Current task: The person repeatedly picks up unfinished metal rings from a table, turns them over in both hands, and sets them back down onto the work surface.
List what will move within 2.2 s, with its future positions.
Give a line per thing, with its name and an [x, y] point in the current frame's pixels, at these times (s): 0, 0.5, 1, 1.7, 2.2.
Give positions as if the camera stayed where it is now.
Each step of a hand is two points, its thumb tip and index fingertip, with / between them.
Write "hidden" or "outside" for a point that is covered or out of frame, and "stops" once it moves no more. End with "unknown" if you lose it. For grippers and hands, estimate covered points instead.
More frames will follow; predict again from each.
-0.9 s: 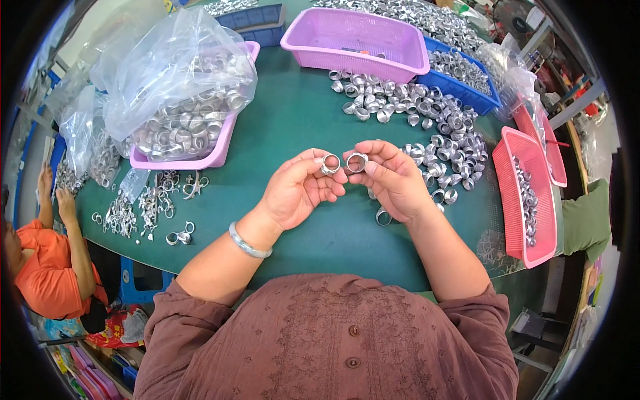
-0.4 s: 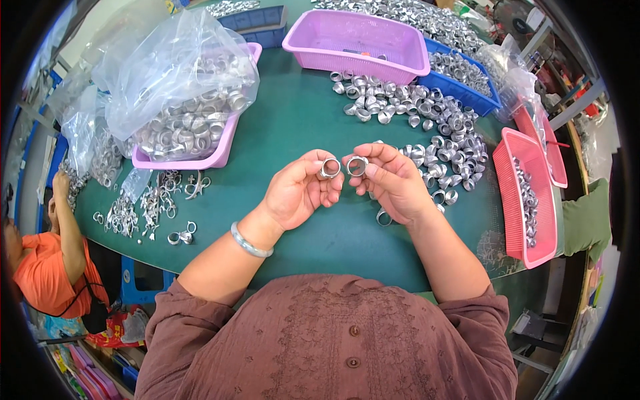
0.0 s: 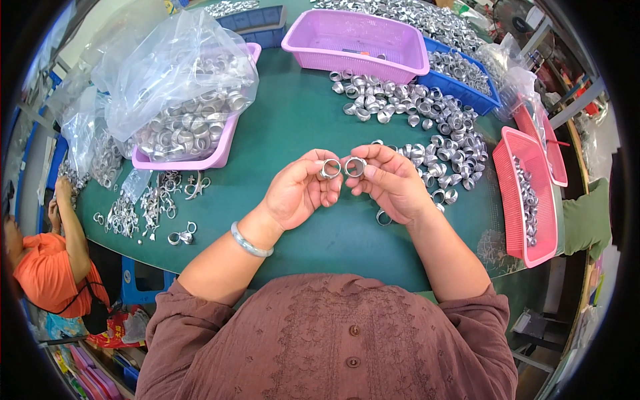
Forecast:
left hand: [318, 159]/[333, 164] [333, 168]/[336, 154] [338, 180]/[336, 155] [339, 183]/[334, 146] [334, 170]/[341, 158]
right hand: [368, 166]/[356, 152] [368, 166]/[361, 148] [362, 177]/[374, 128] [362, 177]/[373, 131] [360, 178]/[371, 135]

